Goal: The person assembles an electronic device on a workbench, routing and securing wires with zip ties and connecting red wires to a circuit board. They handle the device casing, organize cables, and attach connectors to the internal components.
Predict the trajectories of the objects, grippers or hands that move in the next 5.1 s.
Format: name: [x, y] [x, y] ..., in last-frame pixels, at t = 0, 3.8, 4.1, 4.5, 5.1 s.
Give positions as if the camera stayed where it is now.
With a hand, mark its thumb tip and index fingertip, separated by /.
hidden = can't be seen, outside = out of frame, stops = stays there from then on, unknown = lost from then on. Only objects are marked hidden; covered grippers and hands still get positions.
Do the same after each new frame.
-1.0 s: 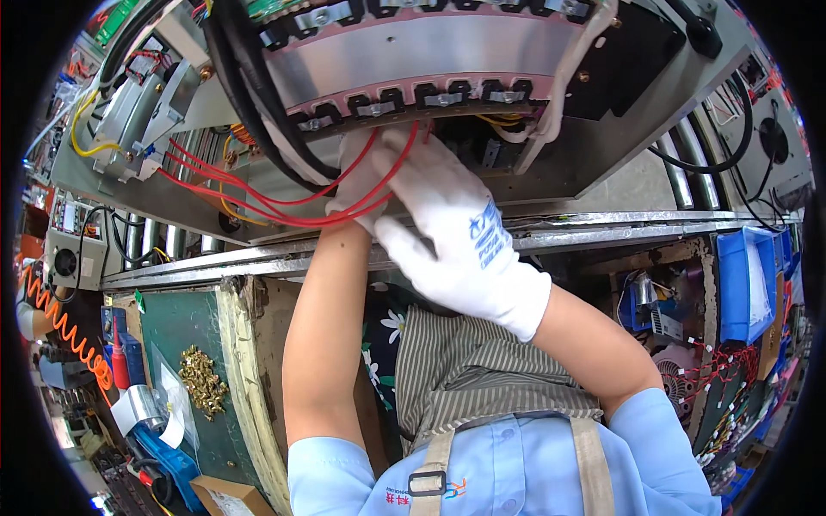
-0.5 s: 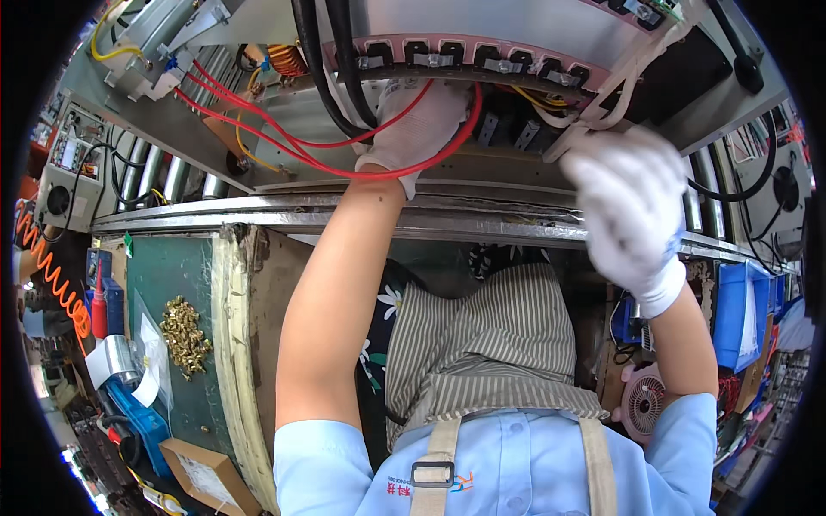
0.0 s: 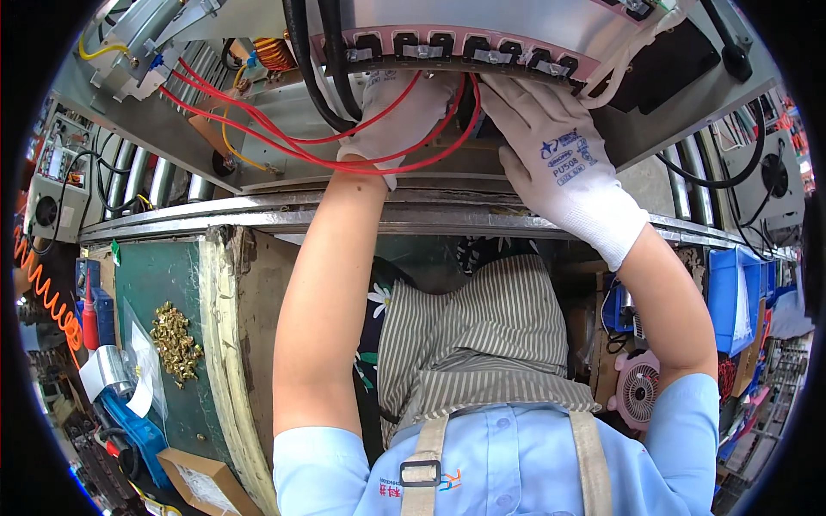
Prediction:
bunch of red wires: [338, 157] [325, 145] [335, 141] [363, 132] [363, 132]
left hand: [449, 90]/[444, 61] [440, 69]/[442, 42] unknown

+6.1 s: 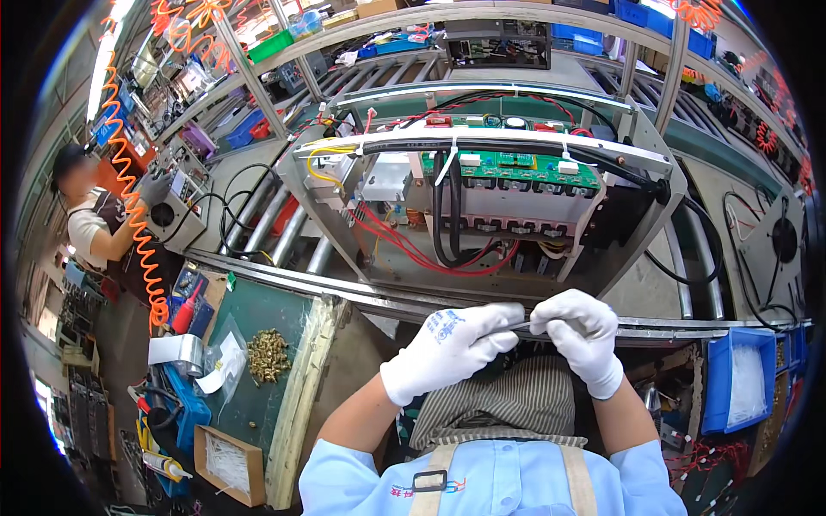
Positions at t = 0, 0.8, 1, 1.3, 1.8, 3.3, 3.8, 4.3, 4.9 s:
white zip tie: [523, 325] hidden hidden hidden hidden [425, 196] [437, 222] [450, 203] [450, 203]
white zip tie: hidden hidden [379, 263] [404, 236] [409, 240] hidden hidden [465, 293] [383, 224]
bunch of red wires: [426, 262] [426, 262] [426, 262] [426, 262] [426, 262] [426, 262] [426, 262] [426, 262] [410, 239]
pair of thick black cables: [447, 226] [447, 226] [438, 203] [440, 202] [438, 212] [433, 195] [435, 194] [442, 218] [427, 210]
left hand: [492, 330]/[502, 307] [415, 205]/[417, 198] [371, 169]/[396, 170] [386, 155]/[401, 152] [387, 149]/[401, 146] [418, 186]/[396, 181] [427, 235]/[424, 215] [413, 310]/[410, 293] [386, 234]/[393, 239]
right hand: [555, 320]/[545, 308] [497, 190]/[496, 179] [461, 181]/[459, 173] [457, 179]/[458, 171] [459, 173]/[460, 168] [439, 230]/[432, 220] [449, 251]/[447, 224] [515, 299]/[512, 289] [432, 263]/[443, 230]

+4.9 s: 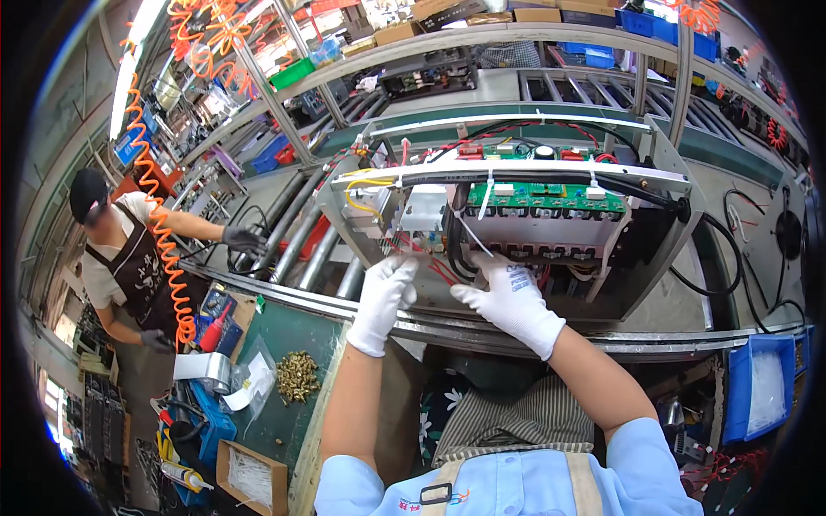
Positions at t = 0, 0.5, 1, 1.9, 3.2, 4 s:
white zip tie: [413, 254] [435, 279] hidden hidden [436, 273] [419, 281]
bunch of red wires: [439, 268] [441, 251] [447, 252] [448, 248] [383, 239] [405, 245]
pair of thick black cables: [454, 239] [456, 234] [461, 231] [466, 233] [430, 230] [424, 234]
left hand: [416, 263]/[422, 268] [431, 296]/[436, 282] [443, 268]/[452, 260] [447, 266]/[452, 261] [425, 267]/[418, 257] [432, 273]/[430, 261]
right hand: [460, 290]/[470, 258] [459, 277]/[468, 266] [471, 261]/[474, 251] [474, 259]/[478, 250] [435, 273]/[431, 266] [431, 292]/[448, 268]

